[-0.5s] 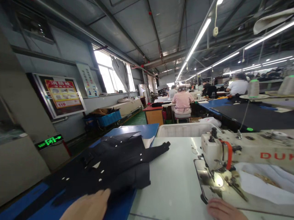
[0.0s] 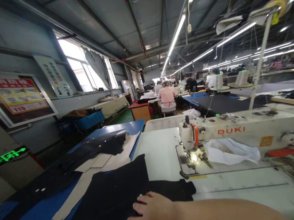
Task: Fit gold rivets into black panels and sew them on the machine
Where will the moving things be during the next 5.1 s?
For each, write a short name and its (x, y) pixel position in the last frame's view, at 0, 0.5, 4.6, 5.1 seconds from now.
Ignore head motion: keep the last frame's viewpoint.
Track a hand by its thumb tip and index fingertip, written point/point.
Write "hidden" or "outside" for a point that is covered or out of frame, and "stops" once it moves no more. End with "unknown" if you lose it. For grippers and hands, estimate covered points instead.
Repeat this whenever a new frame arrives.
black fabric panel: (124, 193) (146, 199) hidden hidden
right hand: outside outside/(154, 216) unknown

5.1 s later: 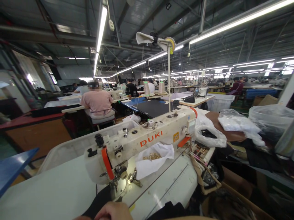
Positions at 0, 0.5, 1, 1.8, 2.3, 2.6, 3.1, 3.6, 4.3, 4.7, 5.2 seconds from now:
small gold metal fitting: hidden hidden hidden hidden (154, 154) (149, 165) (120, 204) (106, 219) outside outside outside

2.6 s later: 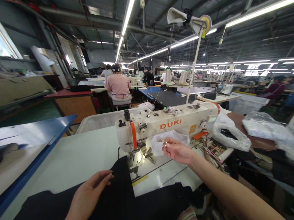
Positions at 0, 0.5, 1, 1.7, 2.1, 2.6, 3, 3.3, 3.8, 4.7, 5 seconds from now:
small gold metal fitting: (165, 145) (138, 169) (126, 176) (119, 180) (118, 180) (118, 181) (117, 184) (115, 187) (116, 188) (117, 181) (118, 182)
small black strap tab: hidden (110, 181) (111, 181) (115, 181) (115, 182) (114, 183) (112, 187) (111, 190) (115, 189) (119, 180) (120, 181)
left hand: (111, 176)/(111, 173) (111, 178)/(113, 176) (111, 179)/(113, 176) (113, 183)/(116, 184) (116, 182)/(115, 182) (109, 175)/(115, 178) (116, 185)/(117, 183) (115, 188)/(115, 187) (115, 190)/(113, 189) (119, 184)/(119, 183) (118, 184)/(118, 184)
right hand: (165, 145)/(166, 144) (141, 172)/(137, 174) (129, 177)/(124, 174) (121, 179)/(119, 179) (120, 179)/(117, 181) (116, 181)/(119, 179) (115, 183)/(119, 182) (114, 186)/(118, 185) (117, 189)/(118, 190) (121, 181)/(122, 184) (121, 182)/(122, 176)

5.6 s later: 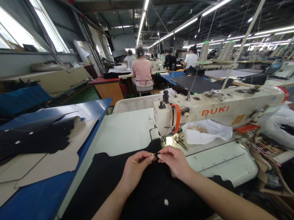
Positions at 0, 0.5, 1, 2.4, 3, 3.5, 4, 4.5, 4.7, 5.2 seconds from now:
black fabric panel: (151, 193) (151, 193) (151, 193) (150, 196) (150, 198) (149, 198) (151, 196) (150, 194) stops
small black strap tab: (157, 155) (157, 153) (156, 155) (162, 153) hidden hidden hidden hidden hidden hidden
left hand: (155, 157)/(154, 157) (157, 158)/(155, 152) (155, 156)/(155, 154) (156, 156)/(158, 144) (160, 156)/(163, 154) (162, 153)/(164, 157) (162, 153)/(164, 156) (162, 153)/(164, 156) (162, 154)/(163, 156) (164, 154)/(165, 154)
right hand: (157, 156)/(158, 156) (157, 155)/(157, 156) (157, 156)/(156, 155) (164, 156)/(164, 158) (164, 154)/(163, 157) (164, 150)/(163, 154) (175, 176)/(167, 173) (172, 177)/(164, 171) stops

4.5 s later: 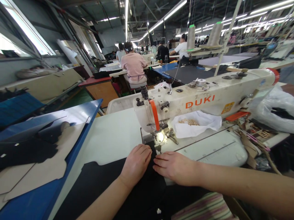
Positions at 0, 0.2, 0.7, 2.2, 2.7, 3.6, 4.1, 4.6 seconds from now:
black fabric panel: (140, 193) (141, 193) (141, 191) (143, 190) (143, 190) (142, 194) (147, 182) (147, 176)
left hand: (151, 152)/(154, 154) (151, 152)/(153, 154) (153, 151)/(155, 152) (154, 151)/(155, 151) (154, 152)/(155, 150) (153, 154)/(157, 150) (155, 145)/(159, 142) (155, 142)/(158, 140)
right hand: (161, 174)/(154, 168) (161, 175)/(153, 169) (161, 175)/(153, 169) (158, 169)/(152, 161) (159, 169)/(152, 161) (158, 162)/(156, 158) (160, 152)/(160, 151) (160, 149)/(159, 148)

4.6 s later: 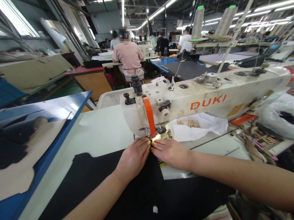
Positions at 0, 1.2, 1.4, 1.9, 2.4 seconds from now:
black fabric panel: (138, 189) (138, 196) (138, 194) (139, 193) (140, 190)
right hand: (154, 154)/(154, 152) (155, 160)/(150, 156) (156, 160)/(150, 156) (155, 159)/(151, 155) (154, 157)/(151, 154)

